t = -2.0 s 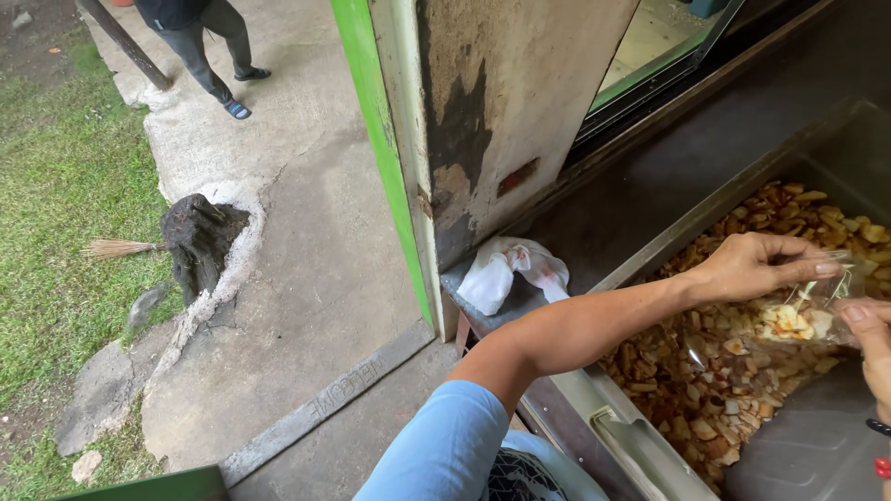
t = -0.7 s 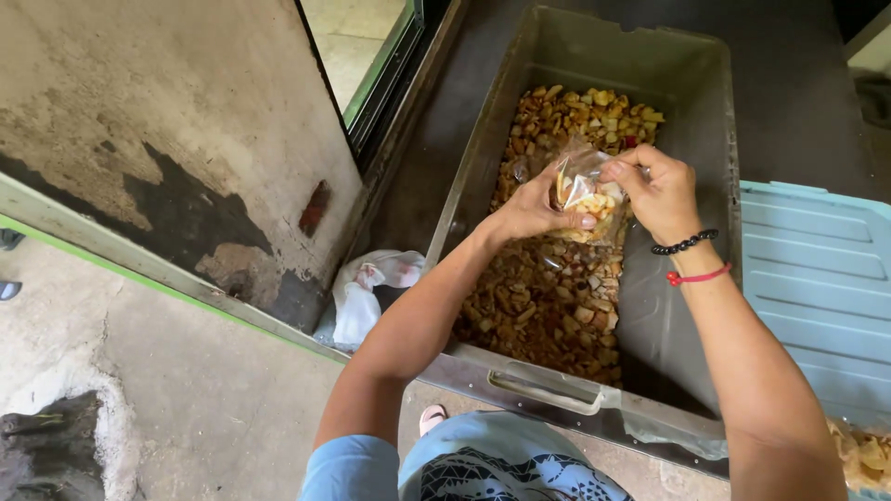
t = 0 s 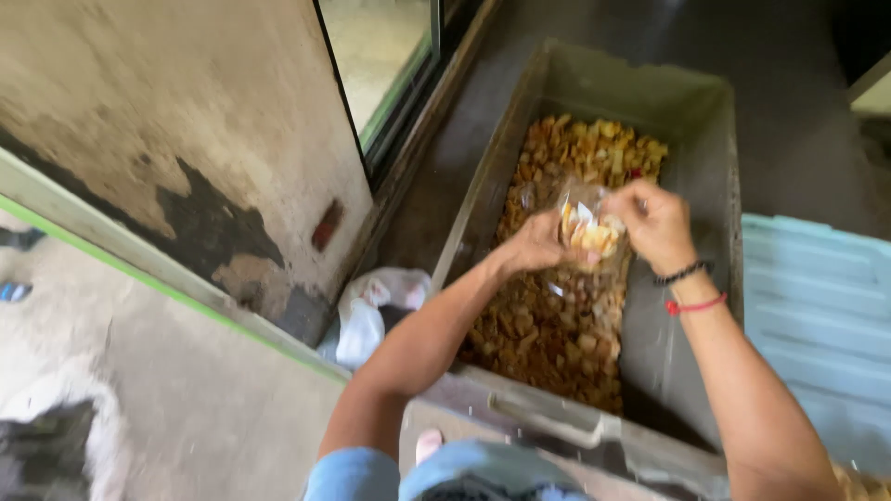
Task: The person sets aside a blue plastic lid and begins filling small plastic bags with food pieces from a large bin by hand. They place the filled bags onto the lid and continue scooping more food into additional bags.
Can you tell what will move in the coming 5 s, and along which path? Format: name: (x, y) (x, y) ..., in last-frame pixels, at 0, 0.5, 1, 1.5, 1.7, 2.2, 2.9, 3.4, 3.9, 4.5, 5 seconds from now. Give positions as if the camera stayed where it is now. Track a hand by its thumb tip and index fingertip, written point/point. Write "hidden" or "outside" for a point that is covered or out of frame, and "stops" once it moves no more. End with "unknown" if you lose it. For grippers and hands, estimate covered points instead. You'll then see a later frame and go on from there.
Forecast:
small clear plastic food bag: (590, 232) (588, 239) (614, 233) (872, 320) (814, 364) (753, 387) (771, 393) stops
small clear plastic food bag: hidden hidden hidden hidden hidden hidden hidden (563, 218) (566, 223) (599, 209) (586, 226)
left hand: (594, 266)/(589, 220) (595, 271)/(591, 235) (601, 275)/(591, 212) (601, 243)/(606, 200) (613, 242)/(619, 207) (616, 228)/(614, 197) (542, 179)/(533, 145) (528, 178)/(513, 153) (532, 189)/(514, 170) (577, 193)/(581, 194) (583, 201)/(571, 210)
right hand: (612, 201)/(610, 205) (613, 208)/(611, 209) (654, 208)/(650, 211) outside (862, 371)/(853, 374) (736, 374)/(764, 381) (516, 279)/(518, 260) (538, 260)/(545, 246) (529, 254)/(532, 258) (645, 183)/(664, 177) (613, 190)/(614, 195)

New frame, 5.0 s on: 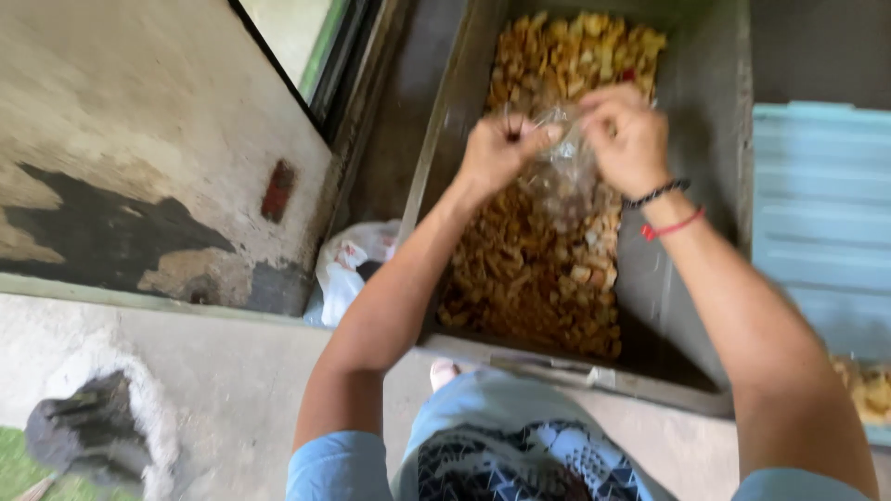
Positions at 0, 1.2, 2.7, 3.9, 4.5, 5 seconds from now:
small clear plastic food bag: (561, 164) (543, 144) (550, 211) (535, 187) (546, 198) (531, 195)
handful of golden food pieces: hidden hidden (564, 213) (580, 211) (573, 183) hidden
left hand: (554, 135)/(542, 146) (517, 162)/(533, 141) (552, 218)/(546, 198) (528, 195)/(534, 151) (544, 212)/(542, 195) (541, 177)/(540, 141)
right hand: (589, 115)/(590, 121) (507, 319)/(501, 303) (560, 194)/(560, 171) (559, 204)/(548, 192) (568, 152)/(561, 156) (545, 209)/(554, 197)

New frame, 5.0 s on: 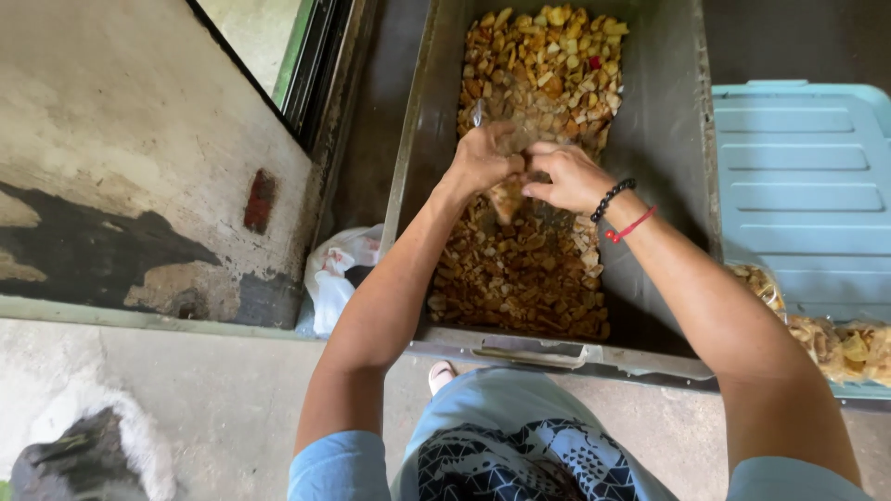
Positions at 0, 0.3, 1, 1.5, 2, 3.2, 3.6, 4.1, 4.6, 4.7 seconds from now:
small clear plastic food bag: (510, 181) (529, 184) (514, 178) (532, 156) (507, 84) (553, 91) (564, 107) (563, 112) (581, 152) (582, 158)
few yellow-orange food pieces: hidden hidden hidden hidden hidden (624, 211) (646, 59) hidden hidden hidden
left hand: (517, 161)/(514, 126) (505, 147)/(505, 136) (515, 166)/(524, 141) (522, 143)/(505, 87) (532, 144)/(499, 91) (549, 143)/(522, 81) (558, 158)/(537, 93) (561, 161)/(550, 104) (565, 188)/(573, 146) (565, 188)/(574, 147)
right hand: (524, 193)/(532, 181) (539, 173)/(553, 173) (542, 174)/(536, 167) (572, 129)/(559, 134) (535, 208)/(544, 204) (609, 216)/(600, 212) (629, 65)/(619, 58) (604, 51)/(578, 38) (634, 135)/(631, 127) (631, 136)/(635, 132)

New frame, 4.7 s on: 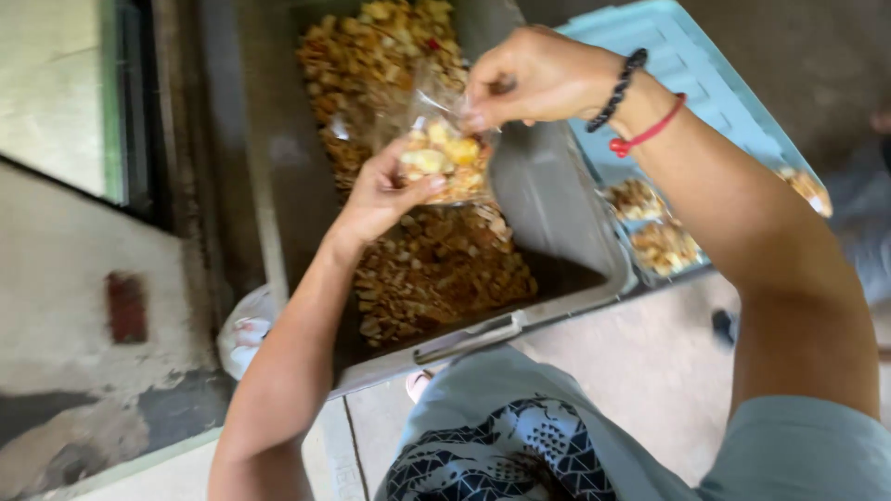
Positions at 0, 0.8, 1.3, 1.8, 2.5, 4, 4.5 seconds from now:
small clear plastic food bag: (444, 150) (673, 182) hidden hidden hidden (692, 216) (692, 216)
small clear plastic food bag: hidden hidden hidden hidden (365, 89) (440, 183) (426, 167)
left hand: (442, 183)/(437, 139) (433, 170)/(422, 132) (350, 115)/(315, 80) (322, 128)/(289, 97) (371, 130)/(322, 115) (407, 161)/(412, 152) (405, 146)/(397, 143)
right hand: (476, 118)/(480, 112) (658, 197)/(658, 189) (474, 108)/(471, 99) (412, 139)/(420, 134) (404, 76)/(410, 79) (438, 162)/(410, 104) (414, 139)/(415, 141)

